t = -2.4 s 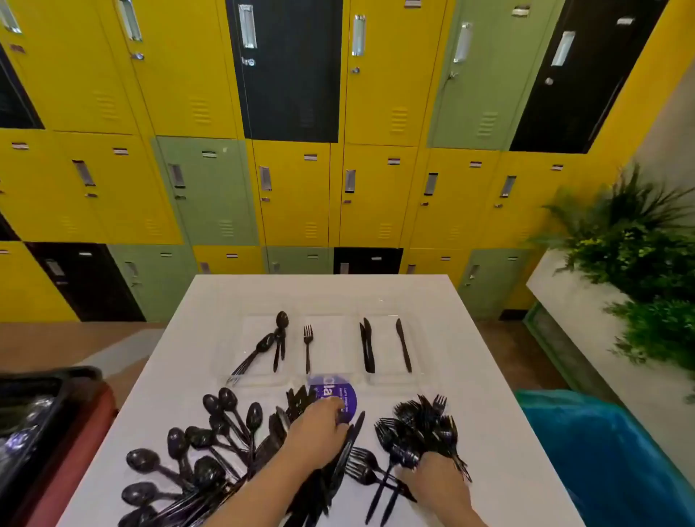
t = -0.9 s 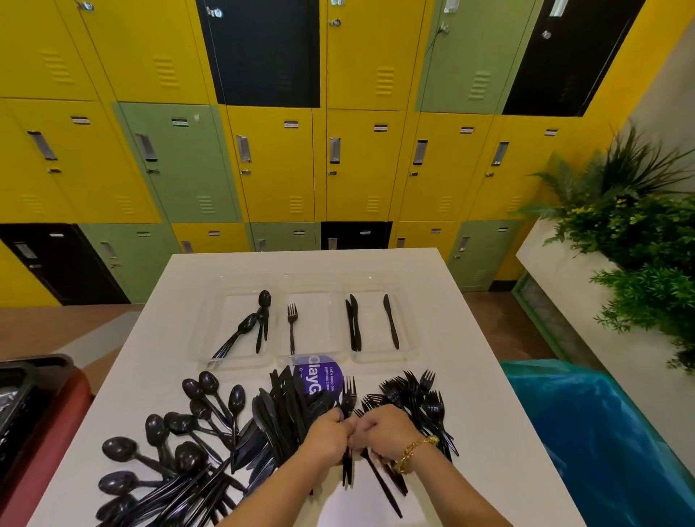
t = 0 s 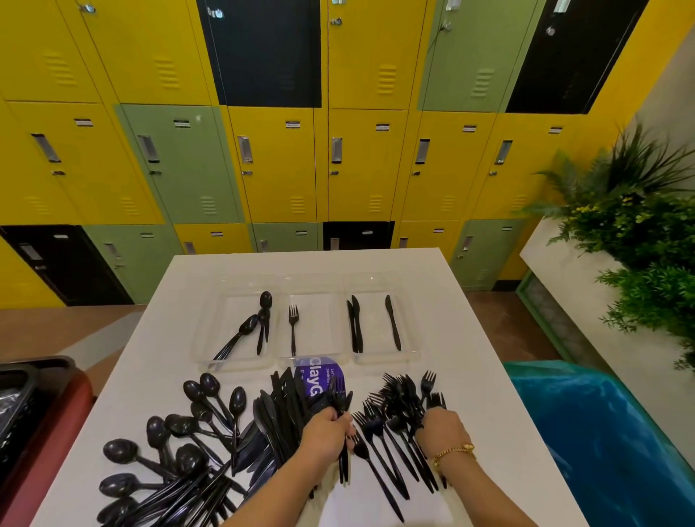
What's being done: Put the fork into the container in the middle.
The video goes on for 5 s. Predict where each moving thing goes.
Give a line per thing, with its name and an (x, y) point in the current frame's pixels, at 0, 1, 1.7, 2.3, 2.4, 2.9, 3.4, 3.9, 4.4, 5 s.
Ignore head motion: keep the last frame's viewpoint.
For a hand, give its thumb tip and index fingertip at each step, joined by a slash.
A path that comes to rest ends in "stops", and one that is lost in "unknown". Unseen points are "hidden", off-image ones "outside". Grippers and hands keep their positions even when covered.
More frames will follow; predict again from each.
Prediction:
bunch of black plastic forks: (342, 432) (347, 428) (350, 405) (348, 365) (340, 363) (312, 309) (331, 329) stops
left hand: (347, 418)/(349, 424) (350, 420)/(341, 422) (355, 402)/(347, 405) (350, 353)/(359, 362) (348, 355)/(353, 362) (324, 303)/(318, 316) (338, 321)/(330, 332) (334, 316)/(342, 329) (355, 396)/(361, 394) (392, 434)/(391, 447)
right hand: (425, 425)/(426, 433) (419, 425)/(424, 427) (415, 406)/(425, 419) (356, 373)/(370, 386) (347, 374)/(361, 384) (363, 329)/(366, 328) (407, 358)/(408, 355) (403, 419)/(407, 428) (409, 455)/(410, 451) (401, 459)/(414, 456)

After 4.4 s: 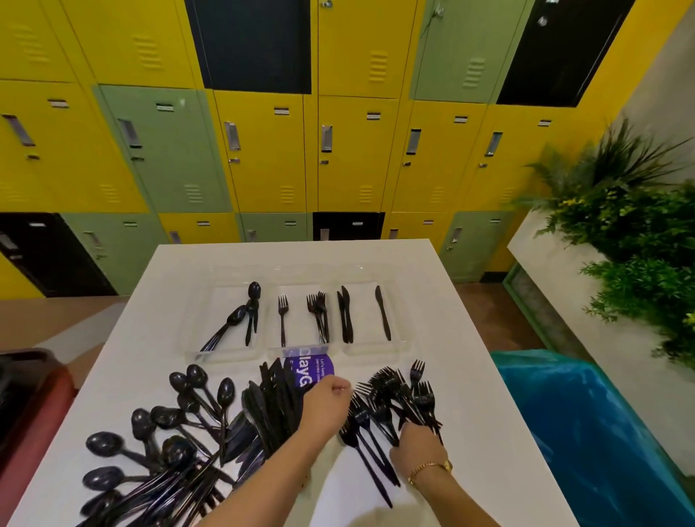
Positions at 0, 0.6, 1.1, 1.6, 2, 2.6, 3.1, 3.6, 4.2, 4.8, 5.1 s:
bunch of black plastic forks: hidden (376, 435) (364, 423) (356, 408) (355, 406) (364, 378) (318, 332) (292, 307) (304, 317) stops
left hand: (345, 386)/(351, 384) (381, 424)/(380, 436) (365, 410)/(375, 423) (355, 393)/(364, 406) (353, 394)/(363, 405) (367, 373)/(374, 387) (324, 334)/(332, 351) (304, 308)/(302, 317) (306, 312)/(297, 317) (340, 314)/(334, 306) (355, 358)/(351, 349)
right hand: (397, 443)/(398, 440) (390, 448)/(403, 444) (380, 428)/(397, 440) (421, 423)/(419, 422) (415, 421)/(419, 424) (382, 403)/(392, 413) (336, 374)/(338, 385) (363, 355)/(364, 357) (375, 353)/(375, 355) (390, 404)/(400, 390) (399, 422)/(402, 412)

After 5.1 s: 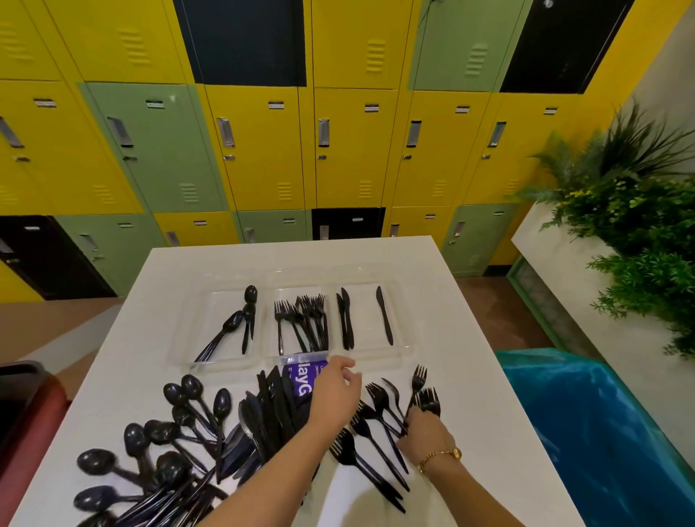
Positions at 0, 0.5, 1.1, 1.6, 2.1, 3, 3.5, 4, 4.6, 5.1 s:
bunch of black plastic forks: (386, 411) (397, 409) (363, 410) (337, 422) (343, 411) (286, 306) (289, 317) (284, 322) stops
bunch of black plastic forks: (365, 469) (365, 469) (365, 469) (365, 469) (365, 469) (365, 469) (365, 469) (365, 469) (365, 469) (385, 453)
left hand: (355, 367)/(352, 357) (366, 407)/(370, 411) (369, 409)/(374, 421) (342, 417)/(347, 427) (340, 408)/(347, 412) (293, 313)/(305, 317) (293, 325)/(293, 332) (300, 317)/(285, 310) (346, 368)/(344, 357) (347, 404)/(346, 395)
right hand: (403, 432)/(406, 421) (411, 433)/(415, 444) (369, 446)/(380, 452) (395, 433)/(400, 430) (374, 424)/(389, 436) (321, 340)/(326, 349) (379, 344)/(377, 350) (384, 360)/(383, 366) (358, 479)/(378, 433) (388, 466)/(393, 473)

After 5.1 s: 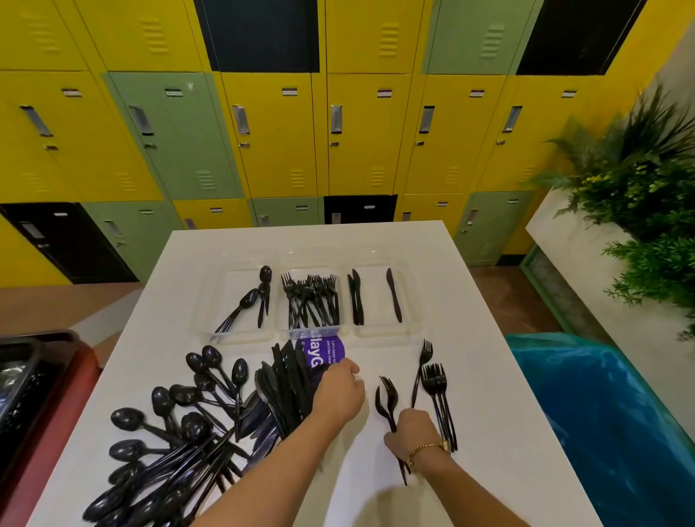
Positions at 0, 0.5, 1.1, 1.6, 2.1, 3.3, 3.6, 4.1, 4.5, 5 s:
bunch of black plastic forks: (393, 424) (377, 376) (306, 283) (324, 292) (329, 296) hidden hidden hidden hidden hidden
bunch of black plastic forks: (441, 403) (441, 403) (441, 403) (441, 403) (441, 403) (448, 400) (439, 359) (399, 318) (334, 274) (300, 287)
single black plastic fork: (420, 371) (420, 371) (420, 371) (420, 371) (420, 371) (424, 363) (432, 349) (392, 312) (318, 269) (284, 281)
left hand: (356, 374)/(356, 366) (382, 367)/(389, 382) (312, 280)/(316, 288) (329, 285)/(321, 297) (333, 274)/(334, 289) (407, 393)/(411, 393) (422, 379)/(430, 373) (388, 347)/(394, 355) (311, 290)/(319, 292) (268, 287)/(272, 292)
right hand: (395, 432)/(400, 438) (381, 381)/(375, 382) (349, 322)/(356, 315) (384, 336)/(388, 333) (414, 343)/(418, 343) (442, 413)/(456, 416) (433, 374)/(440, 382) (391, 328)/(405, 337) (329, 287)/(337, 296) (291, 294)/(299, 303)

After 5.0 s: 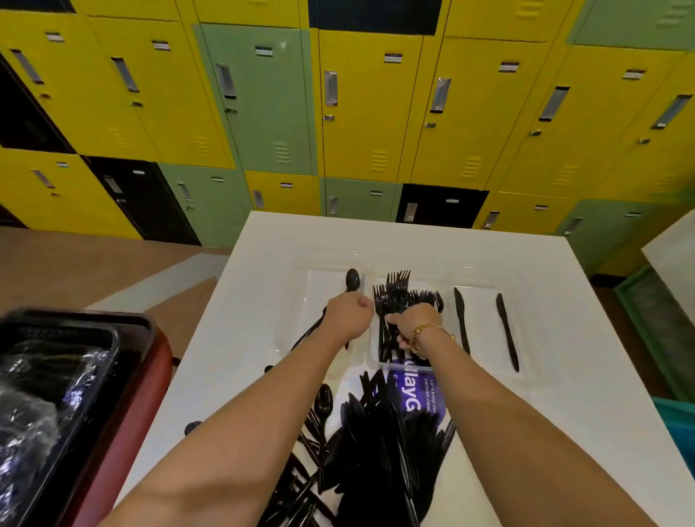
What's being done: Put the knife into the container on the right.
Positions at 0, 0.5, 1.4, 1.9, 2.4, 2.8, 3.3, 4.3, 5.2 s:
bunch of black plastic knives: hidden hidden (382, 449) (385, 453) (344, 432) (321, 425) (331, 423) (319, 435) (363, 425)
left hand: (366, 306)/(373, 315) (377, 330)/(389, 331) (347, 466)/(353, 481) (387, 440)/(384, 470) (350, 419)/(357, 434) (327, 414)/(338, 429) (339, 413)/(348, 420) (325, 429)/(322, 422) (355, 403)/(364, 403)
right hand: (388, 315)/(398, 328) (400, 343)/(405, 360) (383, 489)/(399, 475) (385, 479)/(409, 493) (366, 456)/(390, 484) (381, 437)/(398, 424) (398, 441)/(415, 434) (388, 449)/(402, 444) (367, 438)/(386, 456)

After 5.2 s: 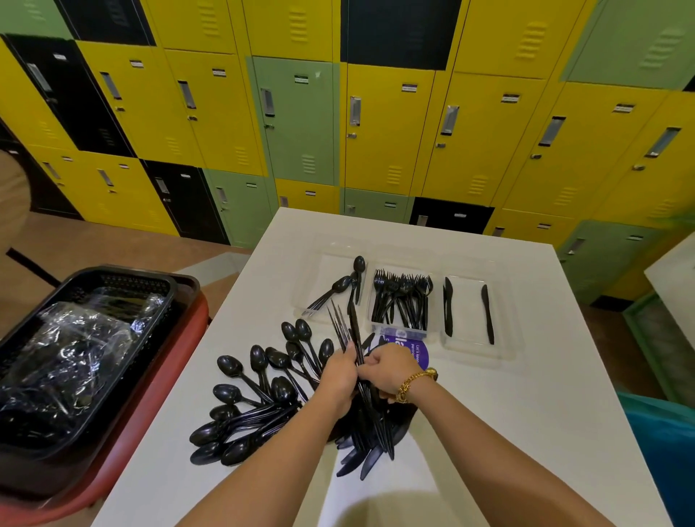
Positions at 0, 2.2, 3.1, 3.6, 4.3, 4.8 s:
bunch of black plastic knives: (355, 359) (470, 306) (466, 312) stops
single black plastic knife: hidden hidden hidden (342, 387) (326, 372) (327, 379)
left hand: (350, 343)/(358, 349) (403, 285)/(408, 288) (359, 344)/(358, 348) (362, 388)/(362, 408) (332, 368)/(339, 377) (339, 380)/(342, 385)
right hand: (357, 366)/(370, 375) (457, 307)/(459, 320) (408, 370)/(413, 372) (399, 401)/(404, 399) (376, 402)/(391, 398) (386, 406)/(396, 406)

